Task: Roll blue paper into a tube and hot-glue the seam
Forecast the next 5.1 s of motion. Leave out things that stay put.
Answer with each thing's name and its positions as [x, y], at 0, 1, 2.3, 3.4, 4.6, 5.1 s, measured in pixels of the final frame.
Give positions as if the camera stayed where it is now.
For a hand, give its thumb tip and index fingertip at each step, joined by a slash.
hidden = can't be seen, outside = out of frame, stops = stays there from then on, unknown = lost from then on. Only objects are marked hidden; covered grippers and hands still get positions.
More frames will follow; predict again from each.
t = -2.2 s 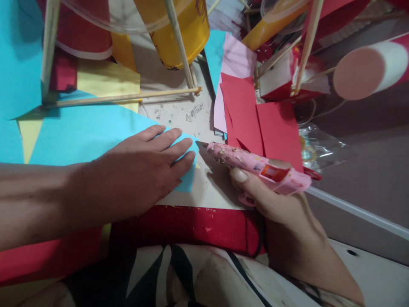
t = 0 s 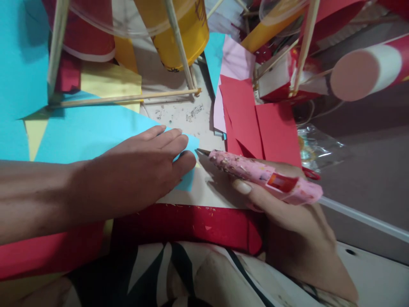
pink hot glue gun: [261, 174] [293, 160] [281, 151] [279, 152] [283, 149] [275, 155]
right hand: [225, 184]/[216, 162] [267, 177]/[261, 176] [273, 160]/[270, 180] [284, 162]/[261, 181] [342, 131]/[272, 178] [317, 144]/[261, 183]

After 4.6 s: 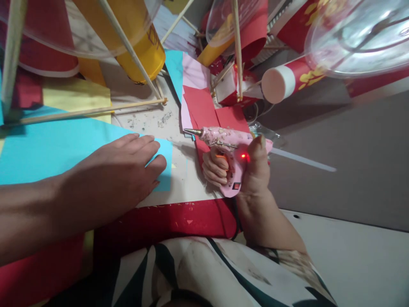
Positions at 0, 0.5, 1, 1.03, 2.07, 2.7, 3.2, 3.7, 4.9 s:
pink hot glue gun: [231, 147] [227, 152] [217, 156] [217, 156] [215, 156] [215, 156] [214, 158] hidden [215, 171]
right hand: [260, 131]/[229, 170] [248, 141]/[223, 175] [216, 158]/[214, 185] [214, 158]/[214, 185] [202, 160]/[186, 164] [203, 160]/[196, 177] [200, 161]/[186, 165] unknown

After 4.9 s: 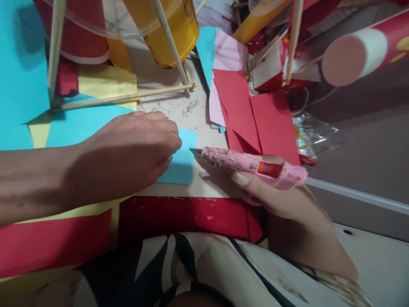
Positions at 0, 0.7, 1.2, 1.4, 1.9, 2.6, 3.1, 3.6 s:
pink hot glue gun: [251, 165] [252, 170] [251, 174] [251, 175] [252, 178] [251, 183] [254, 186] [254, 188]
right hand: [227, 173]/[206, 157] [226, 187]/[208, 160] [224, 189]/[208, 164] [223, 188]/[208, 166] [223, 193]/[208, 166] [226, 197]/[212, 173] [226, 203]/[208, 179] [226, 207]/[207, 177]

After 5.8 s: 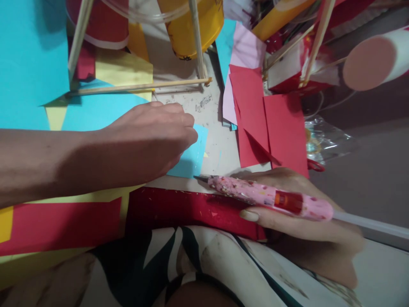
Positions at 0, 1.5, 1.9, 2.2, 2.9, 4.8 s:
pink hot glue gun: [265, 195] [266, 188] [266, 191] [266, 194] [267, 184] [291, 153]
right hand: [237, 213]/[216, 193] [239, 204]/[223, 175] [238, 206]/[217, 184] [239, 212]/[219, 192] [243, 206]/[216, 177] [267, 165]/[292, 164]

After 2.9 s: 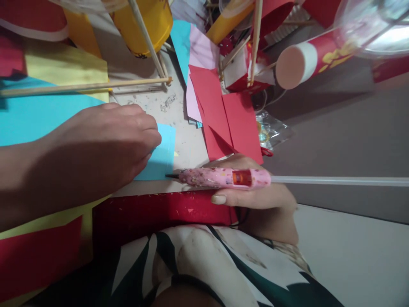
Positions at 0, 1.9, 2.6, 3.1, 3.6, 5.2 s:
pink hot glue gun: [225, 178] [244, 147] [249, 156] [256, 162] stops
blue paper strip: [54, 115] [55, 119] [52, 114] [151, 155] [103, 145] [154, 163]
left hand: [150, 155]/[134, 158] [144, 153]/[143, 156] [146, 158]/[143, 155] [140, 156]/[147, 160] unknown
right hand: [209, 202]/[183, 178] [228, 159]/[246, 156] [242, 167]/[251, 161] [162, 204]/[155, 173] [152, 200]/[152, 175] [148, 199]/[132, 191]

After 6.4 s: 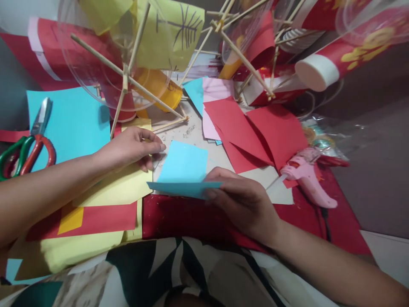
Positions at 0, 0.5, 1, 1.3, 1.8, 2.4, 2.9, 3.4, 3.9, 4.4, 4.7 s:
blue paper strip: [183, 173] [179, 177] [195, 181] [197, 183] [197, 185] [198, 185] [198, 187] [198, 188] [202, 164] [198, 164] [193, 163]
left hand: [171, 150]/[164, 150] [168, 157]/[158, 165] unknown
right hand: [204, 191]/[207, 205] [223, 203]/[215, 209] [217, 171]/[231, 193] [216, 171]/[230, 191] [214, 173]/[231, 189] [217, 172]/[230, 186] [217, 167]/[232, 186] [213, 165]/[225, 187] [230, 160]/[226, 186] [220, 166]/[220, 191] [222, 170]/[222, 190]

